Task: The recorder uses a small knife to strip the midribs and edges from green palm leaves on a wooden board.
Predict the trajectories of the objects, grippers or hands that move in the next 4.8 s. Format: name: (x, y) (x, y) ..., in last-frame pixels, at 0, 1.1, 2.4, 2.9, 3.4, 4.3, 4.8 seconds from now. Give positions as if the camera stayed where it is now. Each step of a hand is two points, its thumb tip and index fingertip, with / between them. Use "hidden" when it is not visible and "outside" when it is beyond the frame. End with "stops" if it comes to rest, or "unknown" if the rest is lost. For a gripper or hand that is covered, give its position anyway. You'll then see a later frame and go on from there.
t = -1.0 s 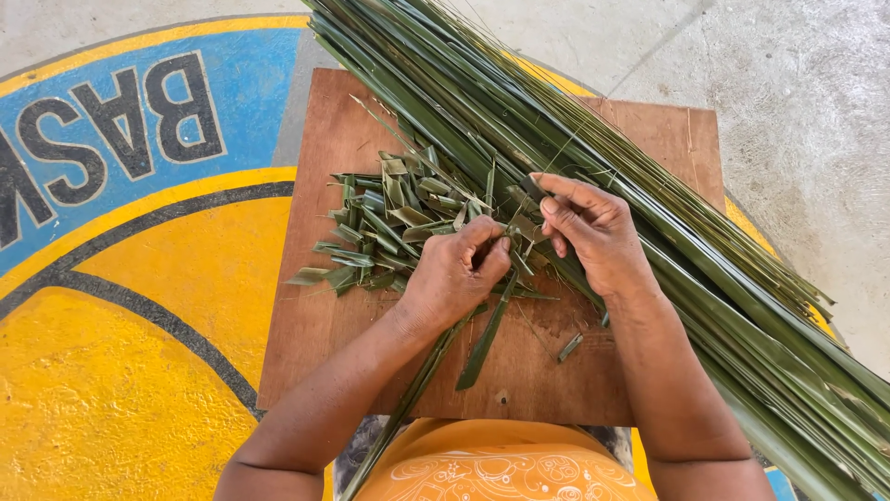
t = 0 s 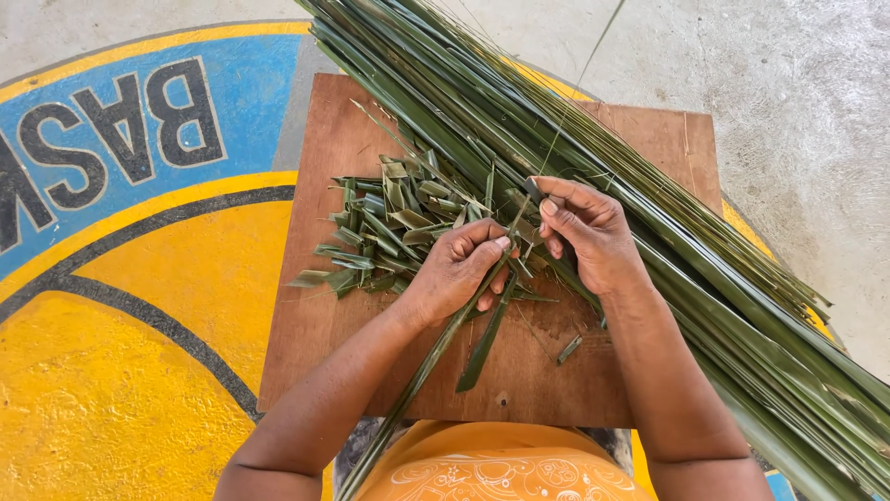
small black-handled knife: (548, 218) (533, 225) (539, 219) (537, 237) (537, 246) (606, 201) (522, 237)
green palm leaf with thin midrib: (489, 274) (491, 272) (499, 280) (496, 276) (487, 274) (514, 289) (468, 268)
left hand: (504, 242)/(514, 257) (502, 238)/(511, 260) (511, 250)/(521, 264) (507, 245)/(514, 264) (500, 238)/(508, 262) (526, 267)/(521, 291) (489, 232)/(471, 241)
right hand: (548, 208)/(537, 185) (536, 223)/(525, 209) (547, 214)/(540, 198) (536, 226)/(525, 214) (532, 236)/(517, 218) (609, 181)/(603, 168) (518, 236)/(503, 210)

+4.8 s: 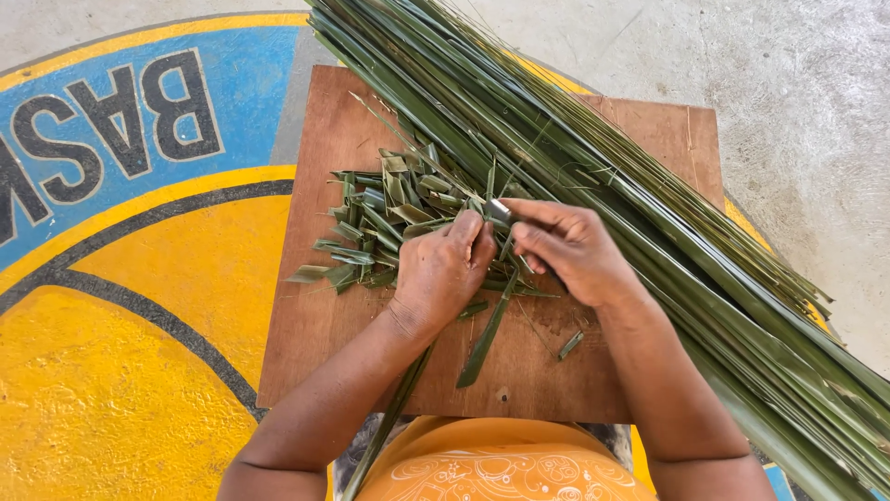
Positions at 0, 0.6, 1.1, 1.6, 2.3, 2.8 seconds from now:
small black-handled knife: (523, 234) (520, 234) (578, 198) (523, 238) (606, 189) hidden
left hand: (490, 229)/(471, 237) (488, 243)/(478, 244) (497, 241)/(485, 246) (486, 236)/(474, 240) (487, 234)/(474, 244) (483, 204)/(488, 213)
right hand: (518, 232)/(503, 207) (513, 217)/(504, 197) (575, 175)/(573, 153) (511, 217)/(501, 204) (605, 160)/(602, 147) (507, 230)/(503, 230)

